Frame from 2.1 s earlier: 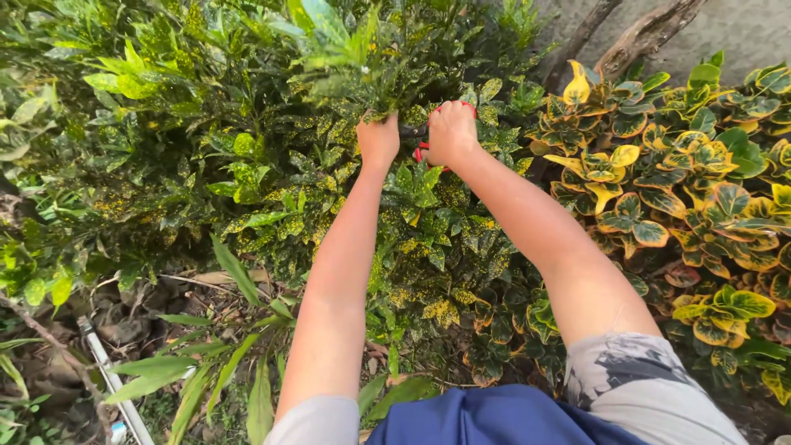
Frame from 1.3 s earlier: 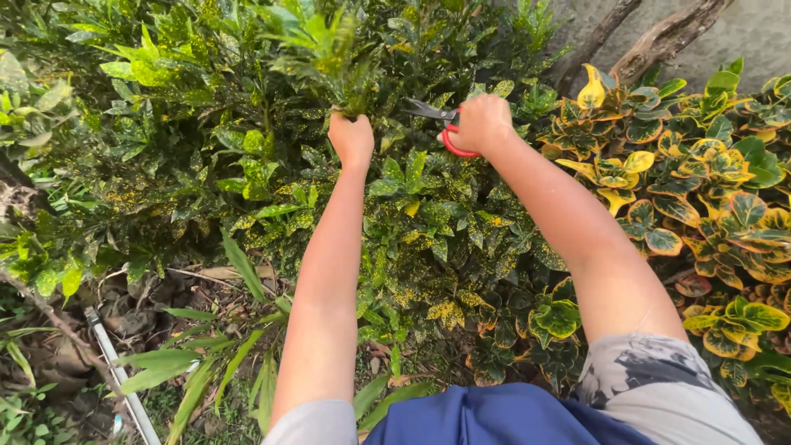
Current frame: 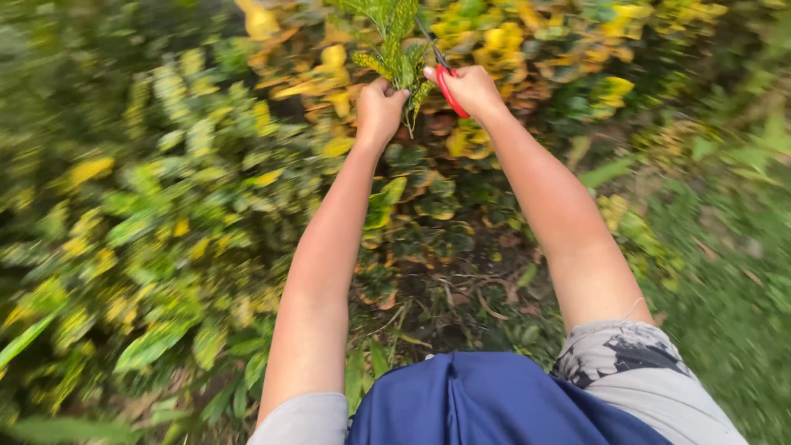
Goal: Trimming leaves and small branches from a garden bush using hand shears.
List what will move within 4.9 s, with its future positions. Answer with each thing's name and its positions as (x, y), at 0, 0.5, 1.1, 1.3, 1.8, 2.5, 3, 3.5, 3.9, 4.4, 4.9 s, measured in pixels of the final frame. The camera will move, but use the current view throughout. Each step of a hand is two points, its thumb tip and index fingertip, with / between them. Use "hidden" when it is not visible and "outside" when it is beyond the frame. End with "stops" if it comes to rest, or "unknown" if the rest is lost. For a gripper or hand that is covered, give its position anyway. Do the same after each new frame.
red-handled garden shears: (441, 67) (587, 128) (662, 198) (651, 186) (554, 107) (297, 117) (185, 149) (102, 145) (92, 157) (72, 174) (67, 183)
yellow-speckled leafy sprig: (392, 47) (545, 84) (630, 180) (600, 241) hidden hidden hidden hidden hidden hidden hidden
left hand: (406, 90)/(394, 98) (536, 139)/(528, 136) (618, 192)/(603, 179) (603, 176)/(585, 171) (520, 107)/(505, 102) (236, 125)/(219, 114) (86, 187)/(65, 172) (3, 185)/outside (4, 172)/outside outside outside
right hand: (428, 72)/(456, 99) (574, 126)/(590, 159) (651, 192)/(653, 222) (640, 183)/(646, 211) (539, 113)/(555, 132) (309, 135)/(321, 116) (192, 167)/(207, 133) (108, 165)/(120, 114) (98, 173)/(99, 135) (84, 190)/(78, 149) (86, 195)/(93, 159)

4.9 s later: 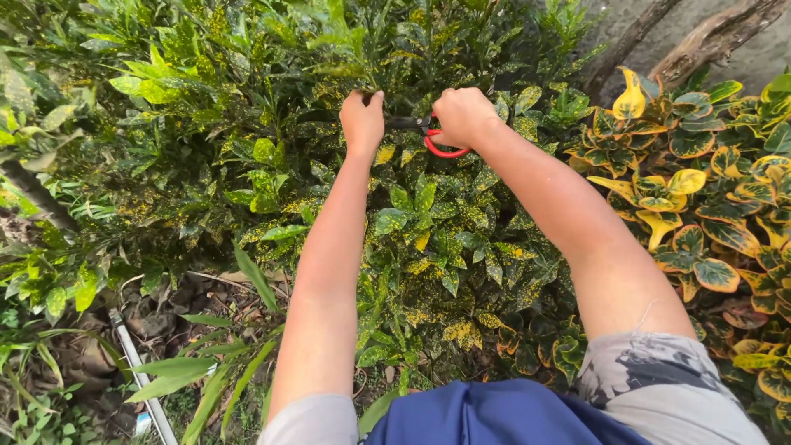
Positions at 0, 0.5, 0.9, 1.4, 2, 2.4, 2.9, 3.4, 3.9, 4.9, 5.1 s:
red-handled garden shears: (428, 127) (414, 135) (430, 137) (533, 103) (787, 185) outside outside outside outside (576, 141) (523, 124)
yellow-speckled leafy sprig: (351, 47) (346, 54) (339, 57) (456, 48) (739, 111) outside outside outside hidden hidden hidden
left hand: (378, 92)/(373, 95) (376, 100)/(370, 106) (373, 100)/(368, 102) (467, 94)/(460, 92) (711, 168)/(709, 154) outside outside outside outside (528, 134)/(521, 112) (461, 113)/(454, 92)
right hand: (432, 142)/(454, 121) (415, 152)/(435, 124) (436, 153)/(455, 137) (514, 109)/(550, 134) (761, 186)/(778, 217) outside outside outside outside (572, 155)/(602, 149) (513, 144)/(549, 118)

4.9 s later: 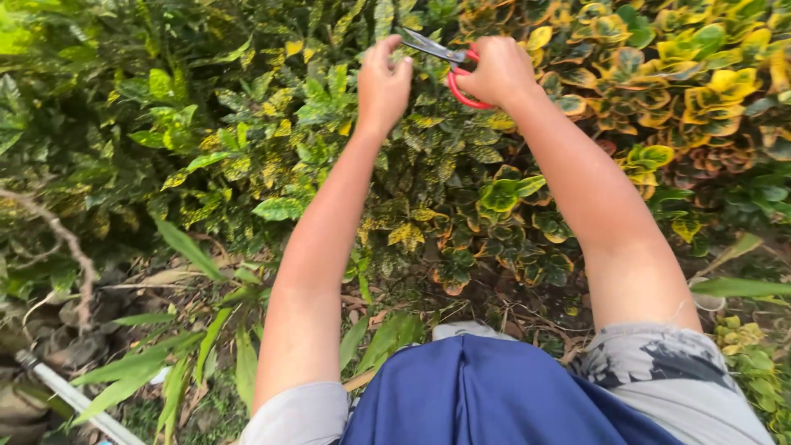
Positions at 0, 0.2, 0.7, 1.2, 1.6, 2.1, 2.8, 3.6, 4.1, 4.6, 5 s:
red-handled garden shears: (455, 59) (404, 51) (337, 33) (321, 37) (309, 41) (324, 48) (318, 63) (326, 72) (396, 20) (537, 50) (672, 112)
yellow-speckled leafy sprig: hidden hidden hidden hidden outside outside outside outside outside (479, 11) (633, 58)
left hand: (406, 59)/(397, 38) (339, 47)/(329, 26) (262, 43)/(247, 27) (255, 26)/(237, 12) (271, 28)/(249, 11) (262, 18)/(258, 21) (279, 33)/(274, 37) (273, 39)/(267, 44) (330, 21)/(324, 23) (483, 52)/(472, 57) (617, 102)/(603, 103)
right hand: (453, 74)/(479, 64) (398, 72)/(427, 40) (336, 47)/(361, 14) (321, 40)/(339, 16) (315, 52)/(326, 30) (319, 62)/(342, 28) (326, 75)/(340, 55) (334, 85)/(349, 70) (379, 26)/(407, 39) (525, 48)/(523, 69) (654, 112)/(643, 130)

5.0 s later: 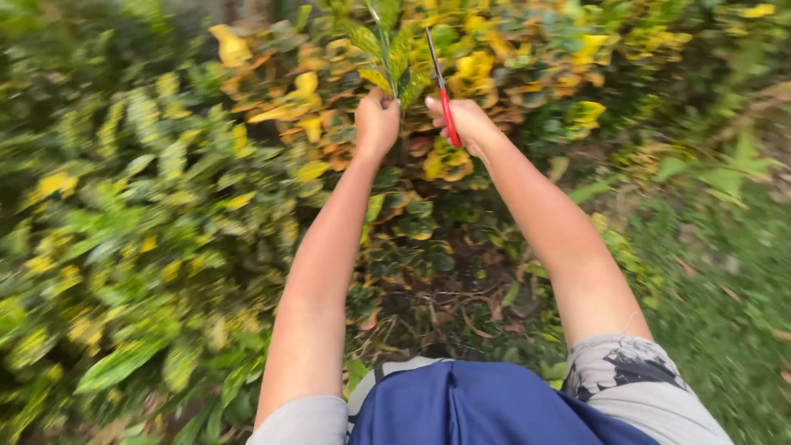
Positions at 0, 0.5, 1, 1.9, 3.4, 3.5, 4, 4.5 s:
red-handled garden shears: (444, 94) (585, 146) (654, 221) (487, 112) (55, 172) (27, 180) outside outside
yellow-speckled leafy sprig: (391, 57) (554, 95) (632, 199) hidden hidden hidden hidden hidden
left hand: (397, 100)/(388, 104) (536, 154)/(530, 154) (597, 220)/(588, 199) (454, 107)/(443, 97) outside outside outside outside
right hand: (428, 99)/(431, 116) (570, 151)/(568, 162) (638, 216)/(636, 233) (473, 122)/(486, 131) (68, 184)/(98, 158) (41, 192)/(73, 162) outside outside

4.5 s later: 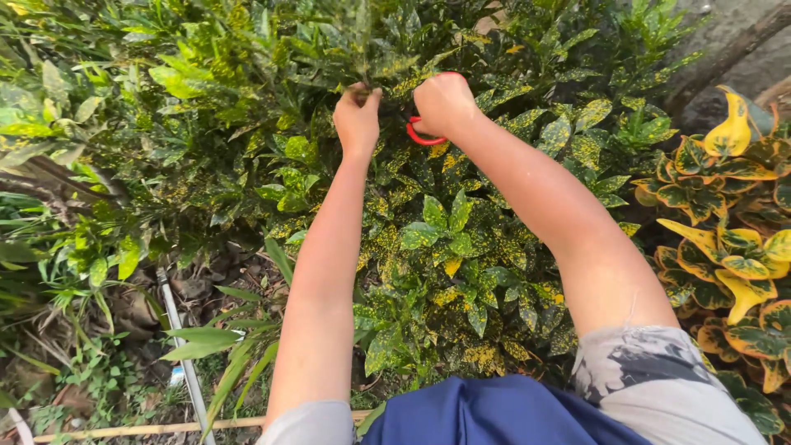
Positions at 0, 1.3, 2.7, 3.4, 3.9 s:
red-handled garden shears: (418, 120) (424, 117) (589, 106) outside outside
yellow-speckled leafy sprig: (361, 49) (325, 53) (513, 53) outside outside
left hand: (376, 89)/(371, 90) (367, 88)/(366, 103) (527, 88)/(520, 99) outside outside
right hand: (423, 124)/(437, 112) (438, 125)/(442, 122) (589, 112)/(617, 120) outside outside

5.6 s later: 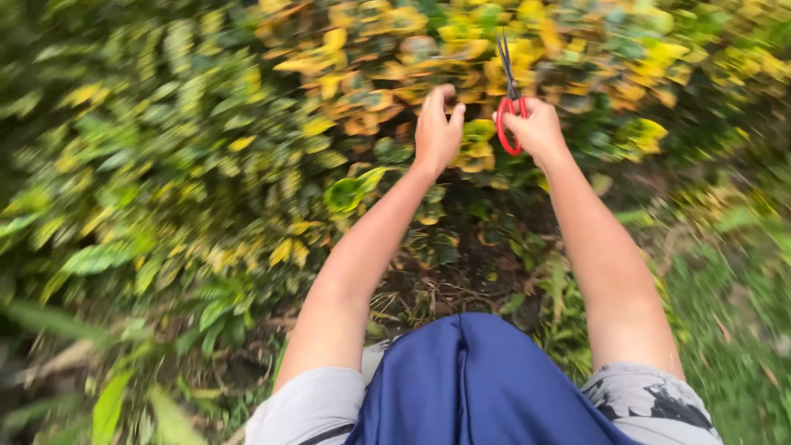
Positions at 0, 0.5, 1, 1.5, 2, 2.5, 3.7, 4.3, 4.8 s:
red-handled garden shears: (512, 98) (297, 105) (136, 97) (67, 83) (9, 96) (7, 102) (16, 102) (61, 28) outside
left hand: (461, 106)/(452, 91) (224, 117)/(199, 96) (28, 155)/outside outside outside outside outside outside (173, 30)/(162, 38)
right hand: (498, 115)/(501, 116) (302, 128)/(320, 113) (133, 119)/(174, 98) (74, 92)/(104, 72) (21, 95)/(45, 82) (20, 109)/(41, 91) (32, 110)/(45, 93) (47, 38)/(110, 45) outside/(263, 12)

